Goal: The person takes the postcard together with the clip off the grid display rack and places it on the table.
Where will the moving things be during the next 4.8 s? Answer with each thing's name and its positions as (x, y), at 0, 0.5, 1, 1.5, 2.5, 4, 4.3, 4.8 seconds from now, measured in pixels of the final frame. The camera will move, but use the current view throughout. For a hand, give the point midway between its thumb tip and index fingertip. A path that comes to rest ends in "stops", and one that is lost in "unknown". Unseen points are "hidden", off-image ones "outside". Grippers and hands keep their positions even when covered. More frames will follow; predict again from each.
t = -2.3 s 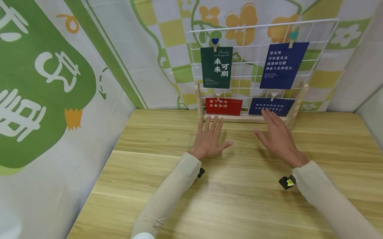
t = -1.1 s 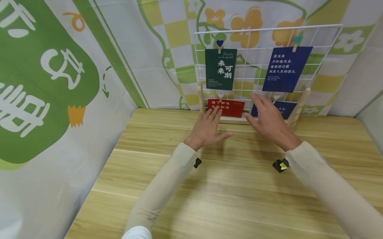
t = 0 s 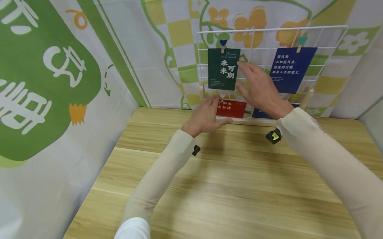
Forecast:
left hand: (220, 108) (217, 99) (212, 91) (208, 83) (206, 77) (203, 74) (202, 75) (201, 77)
right hand: (231, 74) (225, 56) (219, 48) (218, 45) (215, 48) (214, 45) (213, 45) (216, 40)

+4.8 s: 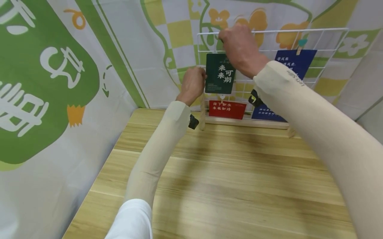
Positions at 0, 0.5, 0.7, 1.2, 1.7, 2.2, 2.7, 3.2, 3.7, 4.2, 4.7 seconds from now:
green postcard: (220, 74) (218, 77) (216, 79) (211, 86) (203, 94) (195, 100) (189, 107) (185, 113) (182, 118) (178, 122) (174, 126)
clip with dark blue heart: hidden (232, 42) (238, 44) (258, 52) (276, 60) (287, 66) (294, 72) (305, 81) (314, 87) (320, 94) (325, 103)
left hand: (201, 78) (197, 81) (195, 84) (190, 91) (184, 97) (176, 103) (171, 110) (166, 116) (164, 121) (161, 123) (157, 128)
right hand: (216, 42) (230, 41) (235, 42) (252, 49) (269, 55) (281, 62) (288, 68) (300, 77) (307, 83) (311, 90) (318, 99)

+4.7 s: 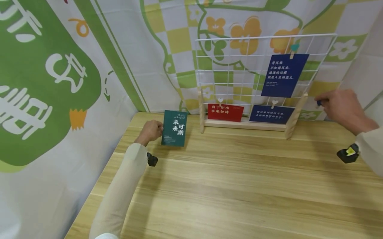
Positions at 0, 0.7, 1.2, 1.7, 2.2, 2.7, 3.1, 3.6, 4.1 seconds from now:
green postcard: (174, 128) (170, 135) (167, 139) (165, 143) (164, 145) (163, 147) (162, 148) stops
clip with dark blue heart: (319, 104) (322, 114) (321, 119) (321, 124) (320, 127) (316, 133) (313, 135) (312, 136) (313, 138)
left hand: (157, 130) (153, 136) (148, 142) (147, 145) (147, 147) (145, 149) stops
right hand: (312, 100) (315, 109) (315, 114) (315, 119) (314, 123) (309, 129) (306, 130) (306, 132) (307, 134)

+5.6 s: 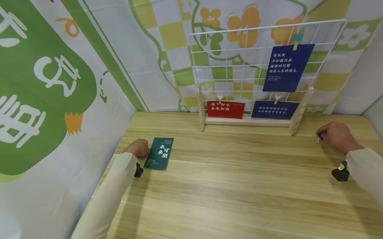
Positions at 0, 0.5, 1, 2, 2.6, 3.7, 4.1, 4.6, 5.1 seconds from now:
left hand: (144, 153) (143, 153) (147, 154) (149, 148) (170, 133) (212, 110) (222, 105) (236, 96) (245, 86)
right hand: (313, 133) (314, 133) (314, 133) (316, 131) (316, 113) (302, 72) (300, 64) (300, 49) (297, 42)

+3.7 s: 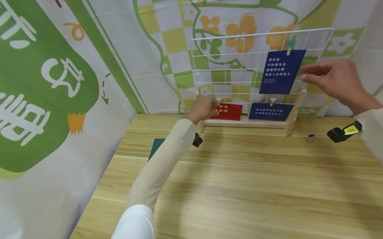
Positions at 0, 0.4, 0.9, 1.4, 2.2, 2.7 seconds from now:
left hand: (212, 111) (220, 107) (234, 98) (243, 88) (252, 86) (254, 82)
right hand: (295, 75) (293, 68) (293, 55) (290, 48) (286, 44) (281, 45)

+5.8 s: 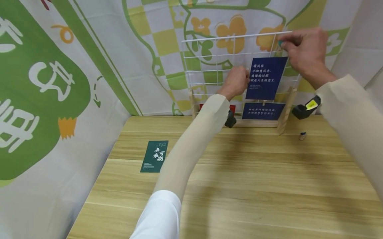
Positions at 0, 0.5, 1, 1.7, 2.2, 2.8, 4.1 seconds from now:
blue portrait-format postcard: (266, 78) (259, 83) (252, 88) (236, 99) (226, 106) (220, 114) (208, 129)
clip with teal heart: (279, 46) (286, 52) (291, 61) (304, 70) (312, 76) (318, 84) (325, 102)
left hand: (241, 83) (236, 87) (230, 92) (216, 101) (206, 109) (201, 117) (191, 131)
right hand: (274, 43) (280, 49) (285, 58) (297, 67) (305, 72) (312, 79) (321, 97)

